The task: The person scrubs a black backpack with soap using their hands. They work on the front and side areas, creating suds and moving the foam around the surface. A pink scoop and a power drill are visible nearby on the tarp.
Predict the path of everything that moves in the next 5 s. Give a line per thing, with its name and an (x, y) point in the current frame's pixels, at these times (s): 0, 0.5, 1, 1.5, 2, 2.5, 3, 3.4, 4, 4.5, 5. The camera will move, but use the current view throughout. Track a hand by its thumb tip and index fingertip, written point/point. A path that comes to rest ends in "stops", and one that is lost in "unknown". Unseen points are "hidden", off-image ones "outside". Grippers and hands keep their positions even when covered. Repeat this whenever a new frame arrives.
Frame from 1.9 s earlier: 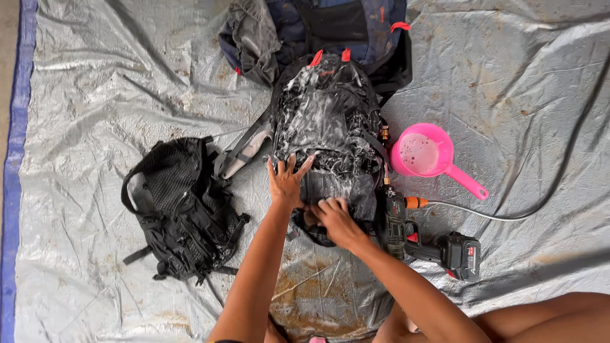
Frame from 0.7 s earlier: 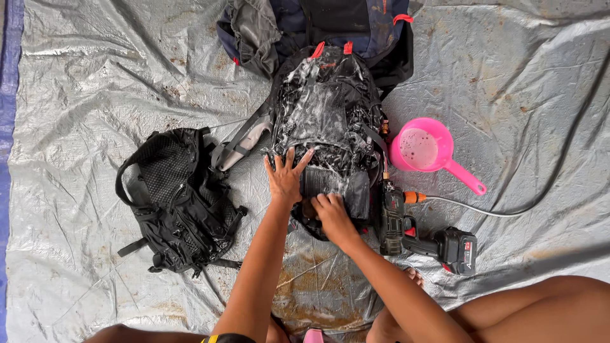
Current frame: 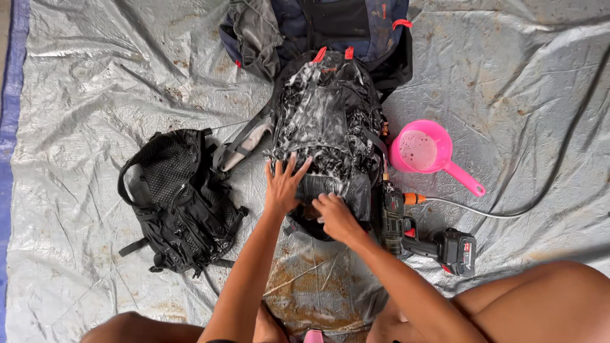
soapy black backpack with red tabs: (327, 145) (326, 144) (325, 144) (326, 145) (327, 146) (327, 143) (327, 145) (328, 136) (326, 127) stops
small brown scrub brush: (315, 211) (302, 205) (293, 197) (293, 190) (316, 160) (275, 185) (293, 174) (330, 190) (289, 187) (277, 175) (309, 168)
left hand: (299, 204)/(309, 158) (284, 219)/(292, 171) (284, 221)/(292, 171) (283, 226)/(292, 169) (318, 214)/(304, 175) (318, 230)/(291, 215) (311, 224)/(289, 203) (316, 208)/(298, 192) (308, 217)/(292, 201) (305, 242)/(293, 201) (303, 248)/(295, 194)
right hand: (314, 220)/(312, 204) (305, 212)/(301, 199) (296, 204)/(294, 186) (297, 194)/(293, 182) (313, 169)/(319, 151) (280, 192)/(272, 177) (295, 180)/(289, 166) (327, 192)/(319, 176) (291, 194)/(285, 180) (280, 182)/(275, 166) (310, 171)/(306, 161)

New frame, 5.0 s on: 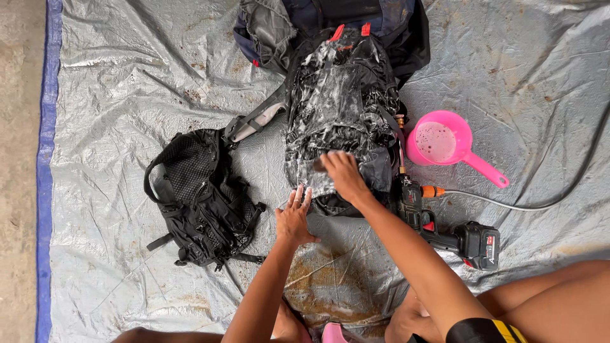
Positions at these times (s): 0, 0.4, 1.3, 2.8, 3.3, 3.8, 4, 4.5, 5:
soapy black backpack with red tabs: (341, 122) (340, 131) (338, 138) (336, 141) (336, 141) (336, 140) (337, 144) (336, 138) (335, 139)
small brown scrub brush: (324, 164) (325, 192) (350, 173) (355, 199) (367, 179) (356, 184) (351, 207) (360, 157) (350, 206)
left hand: (319, 243)/(310, 190) (320, 240)/(306, 198) (329, 206)/(322, 165) (346, 201)/(317, 158) (347, 207)/(318, 159) (346, 207)/(318, 159) (339, 209)/(318, 160) (345, 205)/(318, 158) (339, 209)/(316, 157)
right hand: (325, 167)/(321, 157) (328, 202)/(322, 185) (353, 175)/(334, 166) (367, 208)/(354, 189) (373, 185)/(367, 170) (370, 190)/(357, 174) (356, 215)/(351, 200) (357, 161)/(359, 156) (343, 214)/(345, 205)

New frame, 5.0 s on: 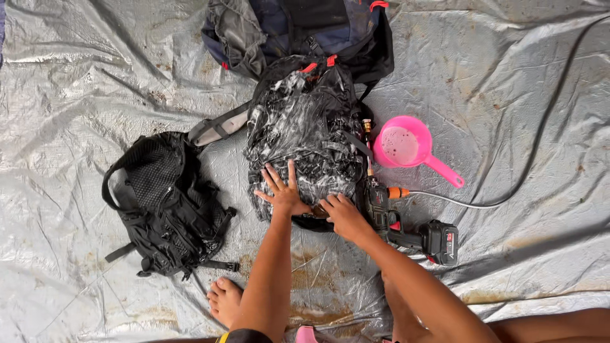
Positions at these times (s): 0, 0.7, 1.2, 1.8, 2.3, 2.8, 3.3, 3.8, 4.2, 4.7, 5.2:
soapy black backpack with red tabs: (307, 143) (308, 147) (315, 161) (312, 164) (314, 161) (312, 158) stops
small brown scrub brush: (322, 209) (331, 205) (359, 186) (327, 197) (320, 185) (321, 162) (335, 149) (341, 146) (400, 127) (398, 137) (333, 151)
left hand: (312, 212)/(288, 161) (282, 219)/(280, 208) (272, 223)/(277, 213) (275, 176)/(277, 165) (313, 199)/(306, 168) (314, 200)/(308, 163) (315, 198)/(306, 160) (315, 190)/(305, 160) stops
right hand: (315, 218)/(317, 208) (343, 216)/(335, 196) (363, 211)/(353, 178) (327, 205)/(327, 184) (318, 189)/(316, 170) (317, 166)/(318, 148) (335, 157)/(328, 138) (340, 154)/(334, 138) (393, 135)/(407, 123) (390, 147)/(402, 142) (327, 154)/(330, 137)

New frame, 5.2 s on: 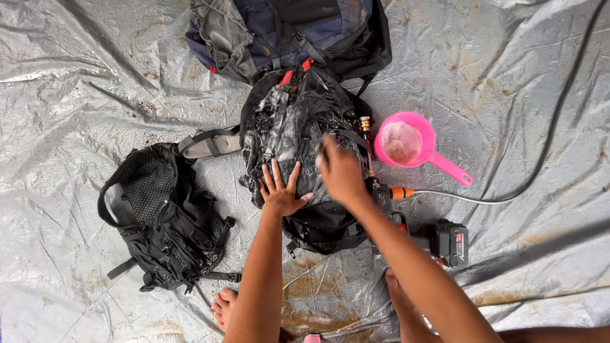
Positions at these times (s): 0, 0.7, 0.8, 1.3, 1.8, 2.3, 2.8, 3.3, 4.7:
small brown scrub brush: (325, 154) (312, 202) (313, 199) (310, 204) (308, 181) (347, 143) (353, 147) (345, 174) (338, 143)
left hand: (313, 196)/(299, 161) (303, 204)/(296, 164) (305, 204)/(296, 163) (304, 206)/(296, 163) (302, 205)/(294, 164) (310, 202)/(293, 161) (307, 201)/(294, 160) (312, 202)/(295, 161) (306, 203)/(293, 161)
right hand: (319, 158)/(322, 140) (304, 197)/(308, 179) (306, 195)/(307, 176) (301, 203)/(304, 184) (302, 176)/(306, 159) (339, 144)/(348, 129) (345, 145)/(353, 137) (335, 173)/(340, 162) (337, 144)/(336, 135)

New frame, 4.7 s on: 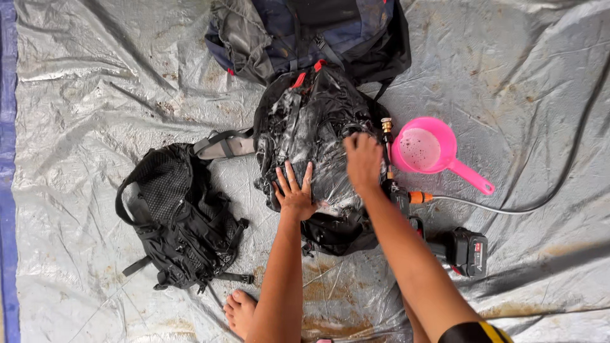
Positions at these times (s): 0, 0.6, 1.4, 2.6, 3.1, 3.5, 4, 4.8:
small brown scrub brush: (356, 146) (347, 155) (363, 145) (319, 182) (317, 164) (325, 182) (326, 200) (322, 197)
right hand: (354, 146)/(354, 137) (343, 152)/(345, 148) (357, 145)/(358, 138) (312, 173)/(317, 172) (323, 162)/(325, 147) (318, 178)/(321, 164) (319, 197)/(326, 182) (311, 189)/(320, 179)

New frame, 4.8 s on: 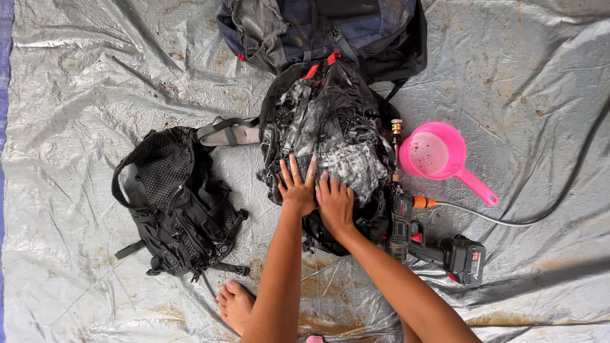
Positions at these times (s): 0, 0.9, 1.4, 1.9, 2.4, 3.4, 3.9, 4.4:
small brown scrub brush: (326, 192) (321, 156) (326, 177) (309, 194) (306, 198) (278, 165) (280, 188) (287, 202)
left hand: (317, 198)/(312, 159) (313, 205)/(311, 161) (316, 207)/(297, 160) (295, 192)/(290, 165) (294, 193)/(288, 165) (308, 230)/(295, 201) (313, 245)/(298, 211) (297, 229)/(296, 216)
right hand: (316, 184)/(325, 175) (311, 151)/(318, 138) (316, 176)/(325, 163) (297, 194)/(301, 180) (295, 198)/(295, 186) (274, 173)/(271, 158) (277, 201)/(268, 191) (288, 206)/(279, 199)

